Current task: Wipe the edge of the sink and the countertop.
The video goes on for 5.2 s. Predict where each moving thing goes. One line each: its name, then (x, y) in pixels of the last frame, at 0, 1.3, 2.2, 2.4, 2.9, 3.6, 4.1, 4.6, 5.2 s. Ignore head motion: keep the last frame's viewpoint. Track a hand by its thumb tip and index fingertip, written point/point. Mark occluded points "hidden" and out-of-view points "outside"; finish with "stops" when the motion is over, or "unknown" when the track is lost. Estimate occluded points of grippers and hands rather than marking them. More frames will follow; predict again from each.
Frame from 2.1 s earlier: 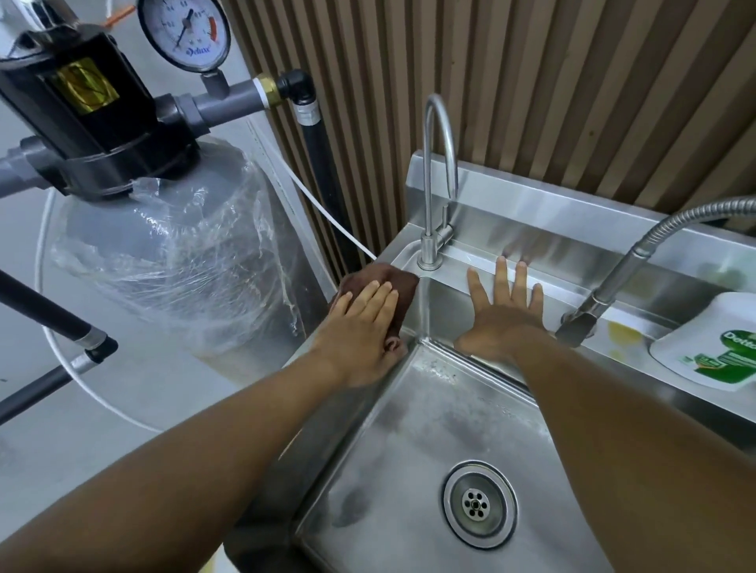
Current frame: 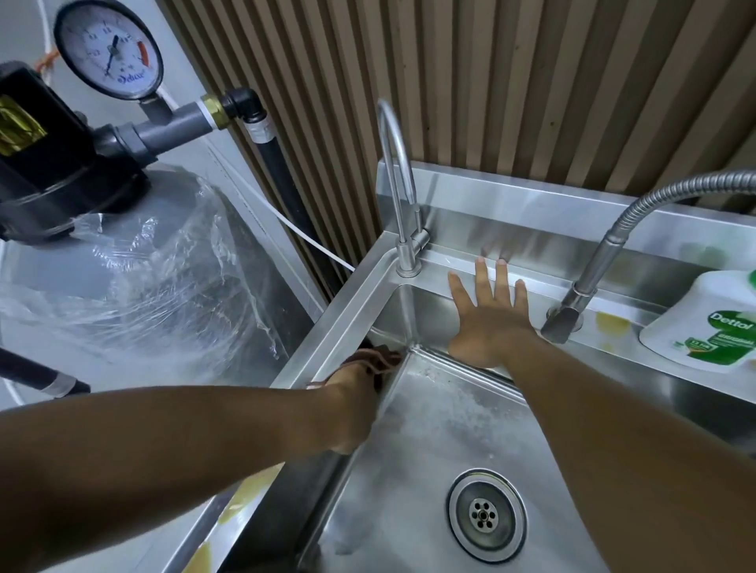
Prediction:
brown cloth: hidden (380, 349) (376, 273) (347, 321) (358, 299) (287, 379) (288, 371) (244, 442) (247, 433)
right hand: (459, 340)/(451, 272) (450, 341)/(451, 272) (456, 340)/(452, 272) (458, 341)/(451, 273) (446, 343)/(450, 272) (355, 459)/(322, 375) (346, 439)/(320, 360) (304, 545)/(280, 445) (295, 535)/(282, 434)

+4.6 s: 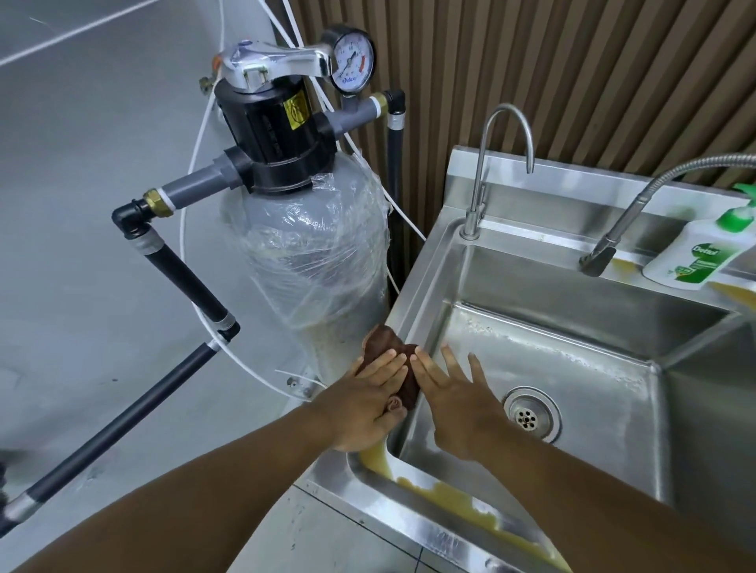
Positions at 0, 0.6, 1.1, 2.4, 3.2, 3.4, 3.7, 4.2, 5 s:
brown cloth: (387, 352) (388, 346) (379, 359) (417, 319) (422, 357) (424, 368) (421, 394) (362, 427) (356, 455)
left hand: (405, 405)/(406, 362) (402, 395)/(407, 357) (388, 406)/(399, 370) (439, 378)/(424, 362) unknown
right hand: (445, 415)/(417, 351) (438, 408)/(415, 345) (421, 422)/(402, 362) (426, 474)/(463, 426) (431, 473)/(470, 423) (434, 472)/(473, 426) (432, 474)/(470, 426) (428, 478)/(465, 421) (450, 534)/(472, 448)

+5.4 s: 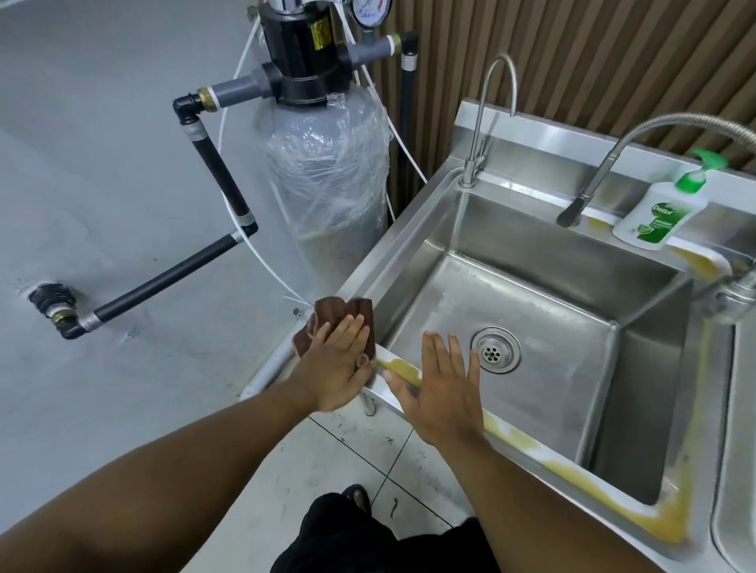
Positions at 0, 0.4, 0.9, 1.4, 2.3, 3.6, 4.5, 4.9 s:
brown cloth: (338, 321) (340, 311) (331, 329) (347, 301) (354, 322) (355, 329) (418, 355) (381, 352)
left hand: (373, 358)/(367, 324) (366, 342)/(359, 309) (369, 364)/(359, 334) (365, 333)/(362, 300) (390, 368)/(395, 334) (385, 376)/(389, 342) (435, 366)/(410, 381) (383, 396)/(405, 366)
right hand: (389, 371)/(427, 333) (390, 368)/(428, 330) (389, 368)/(428, 332) (393, 368)/(431, 330) (400, 364)/(438, 334) (417, 380)/(457, 346) (417, 383)/(466, 340) (414, 384)/(463, 339)

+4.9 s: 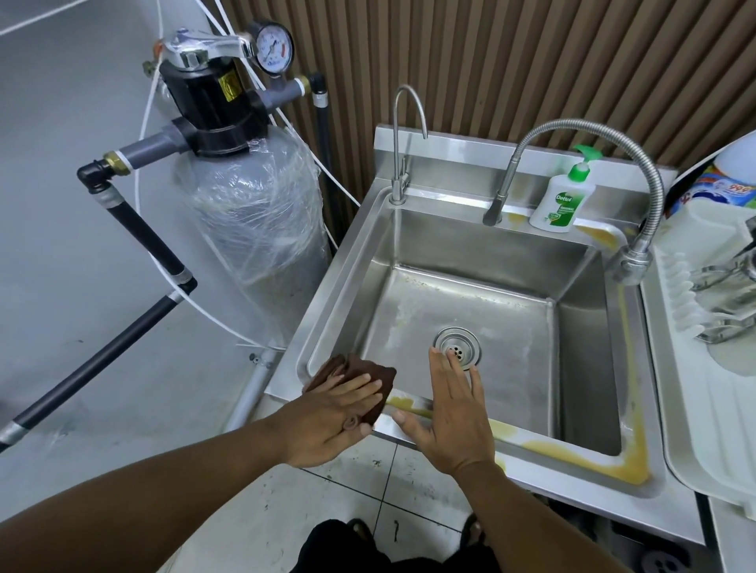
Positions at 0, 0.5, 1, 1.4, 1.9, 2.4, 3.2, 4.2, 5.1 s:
brown cloth: (354, 382) (319, 385) (367, 388) (341, 364) (367, 383) (304, 358) (390, 403) (487, 449) (427, 427)
left hand: (367, 425)/(381, 389) (351, 442)/(351, 396) (401, 436)/(407, 393) (399, 371)/(377, 398) (393, 432)/(404, 394) (316, 407)/(320, 366) (432, 465)/(437, 402) (492, 463)/(486, 414) (426, 440)/(423, 403)
right hand: (394, 405)/(429, 350) (395, 409)/(425, 351) (399, 405)/(431, 350) (397, 403)/(433, 348) (402, 400)/(437, 347) (399, 404)/(433, 347) (428, 383)/(464, 342) (497, 451)/(489, 442) (438, 431)/(444, 413)

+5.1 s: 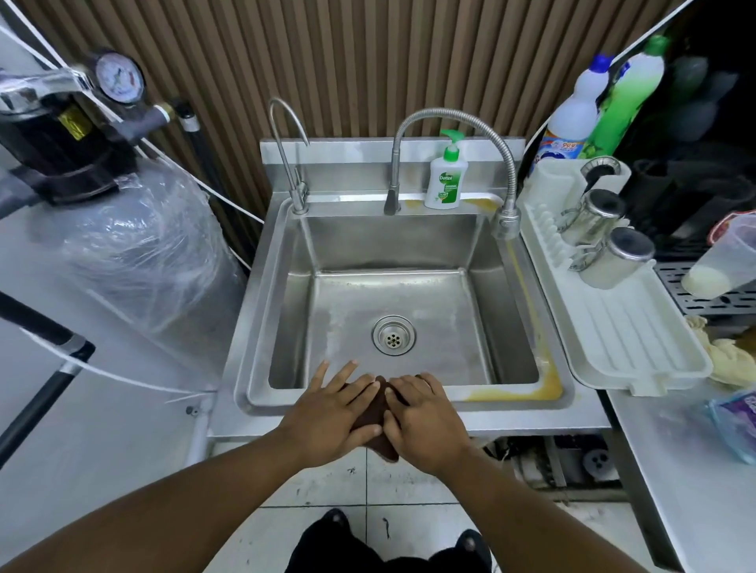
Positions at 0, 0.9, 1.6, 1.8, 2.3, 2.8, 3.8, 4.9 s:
brown cloth: (378, 413) (438, 402) (337, 409) (310, 408) (374, 410) (430, 407) (534, 402) (539, 385)
left hand: (380, 426)/(370, 393) (433, 427)/(423, 374) (299, 415)/(278, 364) (292, 413)/(278, 368) (319, 416)/(304, 359) (402, 413)/(396, 356) (521, 430)/(527, 390) (469, 392)/(458, 355)
right hand: (388, 413)/(391, 396) (440, 418)/(449, 395) (329, 403)/(366, 393) (305, 406)/(336, 393) (370, 406)/(401, 395) (428, 417)/(445, 374) (584, 440)/(597, 406) (520, 399)/(530, 413)

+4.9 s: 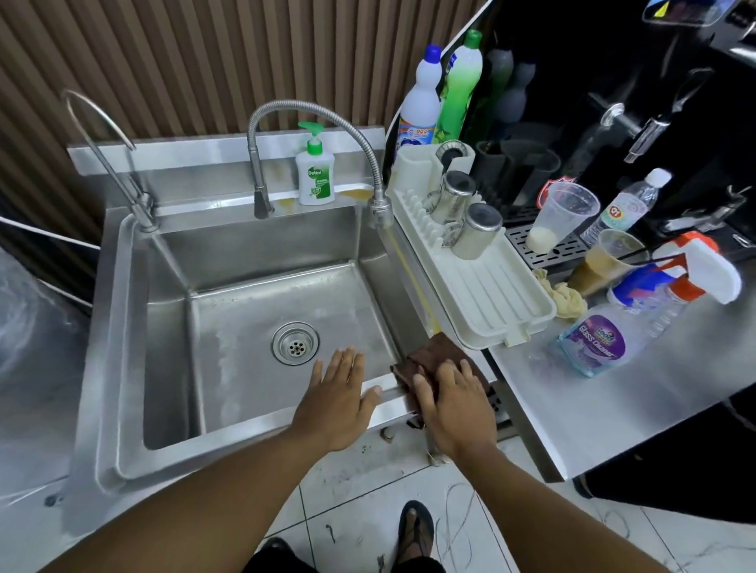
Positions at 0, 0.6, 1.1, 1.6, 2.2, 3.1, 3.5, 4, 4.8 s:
brown cloth: (435, 360) (423, 376) (444, 364) (446, 358) (447, 360) (450, 365) (431, 333) (440, 343) (413, 294)
flexible steel faucet hose: (319, 110) (319, 110) (319, 110) (319, 110) (319, 110) (319, 110) (319, 110) (314, 114) (275, 130)
left hand: (375, 386)/(359, 351) (369, 384)/(358, 349) (358, 382)/(345, 350) (347, 388)/(329, 353) (348, 388)/(331, 355) (356, 381)/(339, 349) (380, 287)/(346, 254) (386, 190)/(383, 202) (309, 237)/(286, 237)
right hand: (421, 379)/(433, 388) (408, 389)/(428, 360) (430, 378)/(457, 353) (425, 372)/(462, 351) (441, 375)/(460, 354) (422, 384)/(437, 374) (413, 347)/(422, 321) (421, 355)/(429, 340) (403, 304)/(410, 280)

